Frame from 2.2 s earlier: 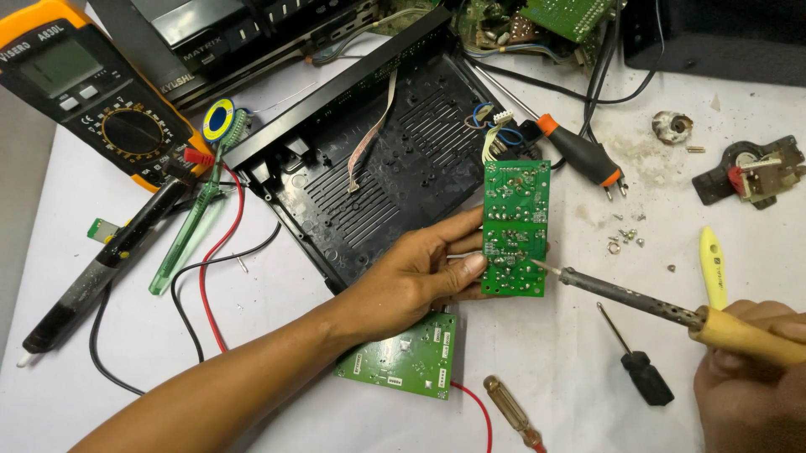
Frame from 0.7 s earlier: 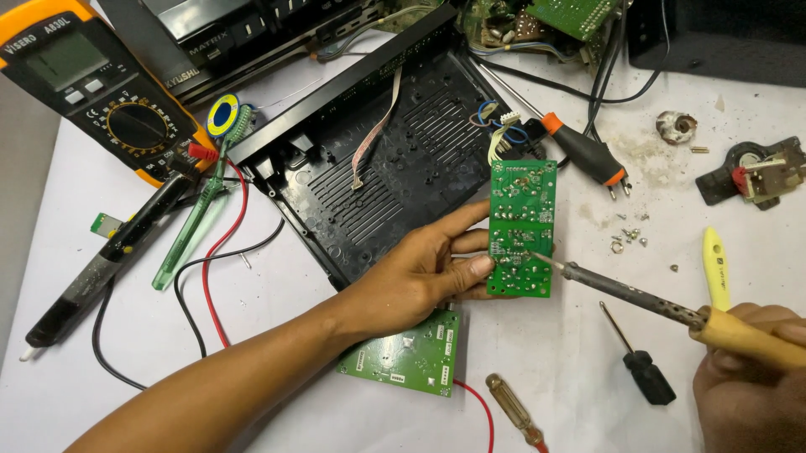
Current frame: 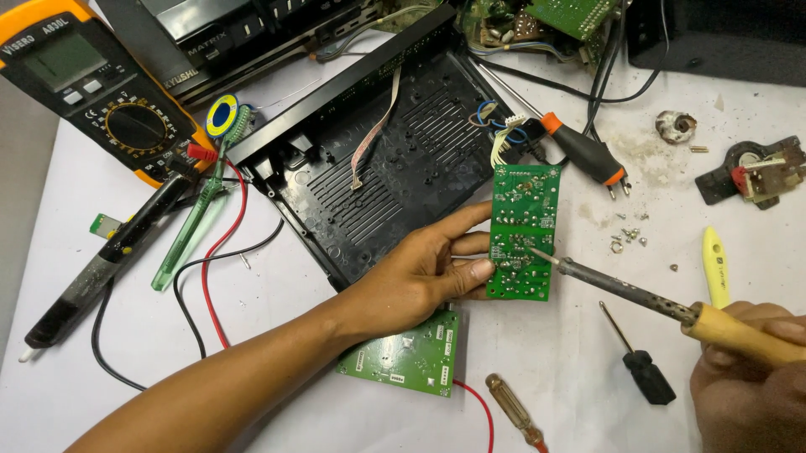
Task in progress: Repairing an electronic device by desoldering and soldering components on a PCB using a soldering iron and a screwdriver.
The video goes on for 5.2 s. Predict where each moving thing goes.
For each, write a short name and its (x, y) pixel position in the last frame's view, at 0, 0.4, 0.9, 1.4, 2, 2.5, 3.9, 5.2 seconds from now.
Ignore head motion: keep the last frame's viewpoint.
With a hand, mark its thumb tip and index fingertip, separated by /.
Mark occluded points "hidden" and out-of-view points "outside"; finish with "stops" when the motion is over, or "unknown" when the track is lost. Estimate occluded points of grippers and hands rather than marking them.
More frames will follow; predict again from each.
wooden-handled soldering iron: (690, 317) (682, 315) (666, 309) (670, 307) (664, 321) stops
right hand: (769, 324)/(764, 323) (721, 320)/(747, 325) (769, 352)/(743, 320) (764, 342)/(748, 317) (762, 375)/(751, 330) (740, 358)/(725, 346) (757, 363)/(741, 330) (739, 354)/(742, 328)

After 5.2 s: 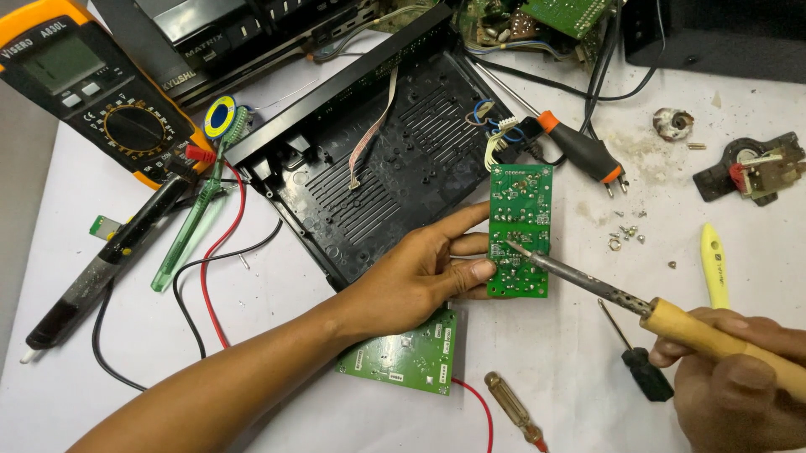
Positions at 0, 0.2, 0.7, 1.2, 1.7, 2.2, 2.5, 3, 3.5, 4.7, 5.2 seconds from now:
right hand: (734, 349)/(738, 324) (738, 352)/(735, 325) (730, 369)/(734, 322) (737, 349)/(729, 327) (723, 348)/(727, 323) (719, 341)/(734, 325) (723, 328)/(705, 343) (734, 359)/(726, 324) (728, 345)/(730, 324) (747, 336)/(684, 352) (716, 341)/(727, 327)

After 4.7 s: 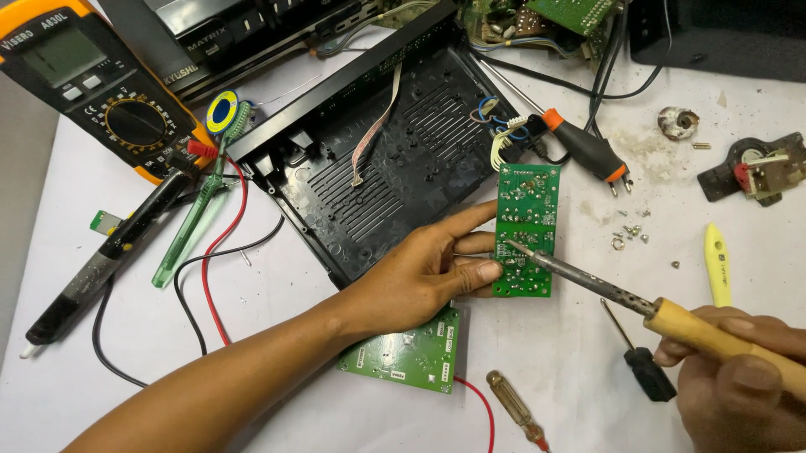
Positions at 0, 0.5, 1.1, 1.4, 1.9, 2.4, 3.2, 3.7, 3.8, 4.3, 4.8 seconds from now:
wooden-handled soldering iron: (660, 313) (650, 316) (650, 316) (677, 309) (699, 305) (698, 308) (702, 314) (694, 311) stops
right hand: (753, 337)/(687, 352) (720, 341)/(732, 328) (726, 360)/(732, 324) (774, 327)/(762, 317) outside/(789, 328) outside/(789, 324) outside/(788, 333) (787, 329)/(778, 325) (755, 324)/(776, 323) (785, 335)/(774, 326) outside/(777, 332)

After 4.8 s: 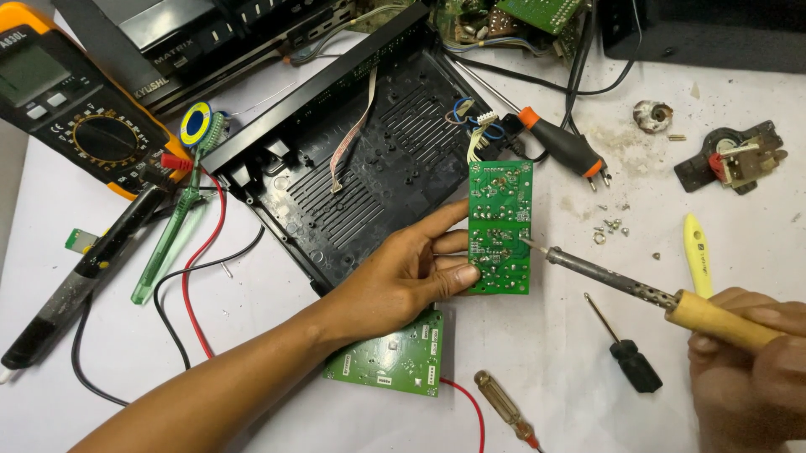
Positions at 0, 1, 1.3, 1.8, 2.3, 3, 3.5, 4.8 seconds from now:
wooden-handled soldering iron: (675, 305) (677, 302) (681, 303) (677, 300) (714, 304) (675, 299) (683, 300) (678, 312)
left hand: (479, 275)/(503, 200) (482, 273)/(504, 199) (479, 273)/(503, 199) (479, 273)/(503, 199) (480, 272)/(505, 200) (480, 273)/(502, 197) (480, 273)/(502, 197) (480, 286)/(491, 183)
right hand: (790, 335)/(756, 318) (763, 321)/(754, 310) (773, 322)/(765, 314) (795, 330)/(758, 313) (747, 315)/(750, 344) (795, 333)/(756, 313) (756, 316)/(760, 313) (789, 333)/(757, 321)

